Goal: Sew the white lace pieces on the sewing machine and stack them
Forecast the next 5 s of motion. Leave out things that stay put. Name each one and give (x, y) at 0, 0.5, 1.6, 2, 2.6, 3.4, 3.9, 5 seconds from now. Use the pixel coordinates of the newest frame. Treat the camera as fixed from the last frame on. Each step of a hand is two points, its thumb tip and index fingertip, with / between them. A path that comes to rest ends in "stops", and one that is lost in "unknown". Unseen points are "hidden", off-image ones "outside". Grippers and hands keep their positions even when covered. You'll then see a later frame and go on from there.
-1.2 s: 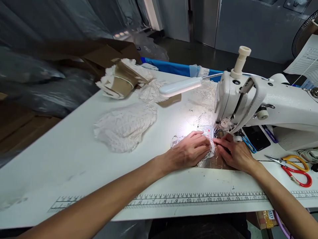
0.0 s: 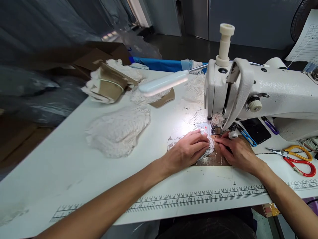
white lace piece: (204, 145) (202, 142) (204, 141) (203, 140) (203, 139) (203, 138) (204, 131) (202, 130)
left hand: (207, 146)/(209, 149) (207, 146)/(207, 145) (208, 140)/(210, 138) (207, 140)/(209, 137) (206, 140)/(211, 136) (207, 140)/(210, 137) (207, 140)/(212, 138) (207, 137)/(208, 134)
right hand: (219, 145)/(211, 139) (218, 150)/(208, 145) (222, 147)/(212, 140) (220, 148)/(211, 142) (221, 150)/(211, 143) (222, 145)/(213, 139) (219, 149)/(209, 142) (219, 147)/(210, 139)

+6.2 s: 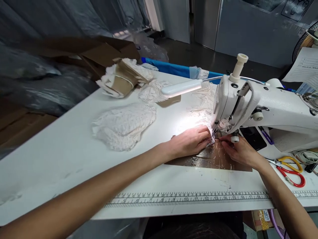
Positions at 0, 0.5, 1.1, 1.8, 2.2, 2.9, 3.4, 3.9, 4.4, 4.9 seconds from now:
left hand: (210, 138)/(209, 140) (212, 140)/(213, 141) (212, 139)/(210, 141) (211, 138)/(205, 141) (209, 141)/(205, 144) (210, 142)/(207, 143) (209, 144)/(206, 145) (206, 146)/(204, 147) (205, 144)/(204, 147) (207, 142)/(205, 142)
right hand: (223, 143)/(220, 142) (224, 143)/(220, 144) (221, 142)/(219, 144) (218, 145)/(213, 140) (223, 142)/(217, 137) (220, 145)/(212, 140) (217, 149)/(211, 142) (219, 148)/(212, 142) (219, 149)/(213, 141) (220, 147)/(215, 141)

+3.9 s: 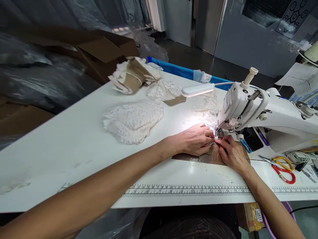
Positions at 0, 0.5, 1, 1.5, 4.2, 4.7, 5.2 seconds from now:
white lace piece: hidden hidden hidden hidden (139, 123) (171, 151) (200, 157)
left hand: (209, 143)/(207, 145) (209, 142)/(207, 145) (210, 140)/(208, 140) (210, 140)/(206, 140) (143, 117)/(139, 125) (167, 133)/(167, 138) (201, 145)/(200, 149)
right hand: (221, 146)/(214, 141) (221, 147)/(214, 140) (221, 146)/(216, 141) (229, 133)/(226, 142) unknown

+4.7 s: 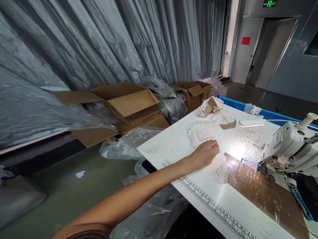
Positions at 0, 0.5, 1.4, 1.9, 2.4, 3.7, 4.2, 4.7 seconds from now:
white lace piece: (248, 150) (248, 150) (248, 150) (250, 150) (255, 147) stops
white lace piece: (215, 166) (240, 182) (237, 179) (237, 179) (236, 183) (235, 171) (243, 171) (247, 173)
left hand: (218, 149)/(216, 153) (245, 169)/(244, 173) (245, 157)/(242, 158) (254, 147)/(255, 147) (262, 180)/(258, 182) (253, 164)/(246, 163) (256, 164)/(260, 156) (246, 176)/(241, 178)

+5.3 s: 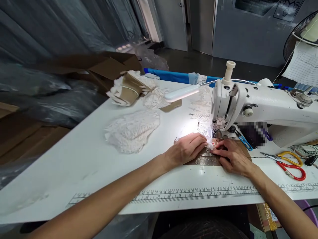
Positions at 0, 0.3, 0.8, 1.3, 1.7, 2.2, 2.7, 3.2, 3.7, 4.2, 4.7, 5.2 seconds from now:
left hand: (206, 144)/(206, 145) (208, 154)/(208, 152) (206, 151)/(207, 152) (206, 151)/(207, 153) (207, 151)/(208, 154) (208, 152)/(210, 154) (209, 155)/(209, 154) (206, 150)/(208, 144) (206, 149)/(207, 145) (206, 151)/(208, 144) stops
right hand: (221, 155)/(210, 154) (220, 158)/(209, 156) (224, 148)/(212, 145) (220, 152)/(209, 146) (220, 152)/(210, 146) (222, 150)/(211, 142) (219, 156)/(209, 154) stops

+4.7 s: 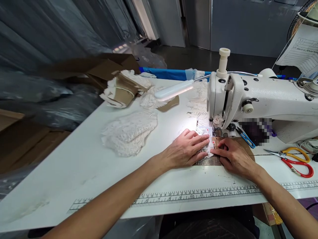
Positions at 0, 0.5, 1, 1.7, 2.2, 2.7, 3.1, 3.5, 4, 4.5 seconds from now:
white lace piece: (204, 145) (204, 145) (205, 145) (206, 143) (205, 140) (204, 138) (204, 136) stops
left hand: (206, 152)/(209, 142) (206, 152)/(209, 142) (208, 150)/(211, 143) (208, 148)/(212, 143) (207, 144)/(211, 140) stops
right hand: (218, 154)/(209, 152) (219, 153)/(210, 152) (220, 154)/(210, 152) (220, 154)/(212, 153) (219, 153)/(212, 150) (218, 156)/(207, 146) stops

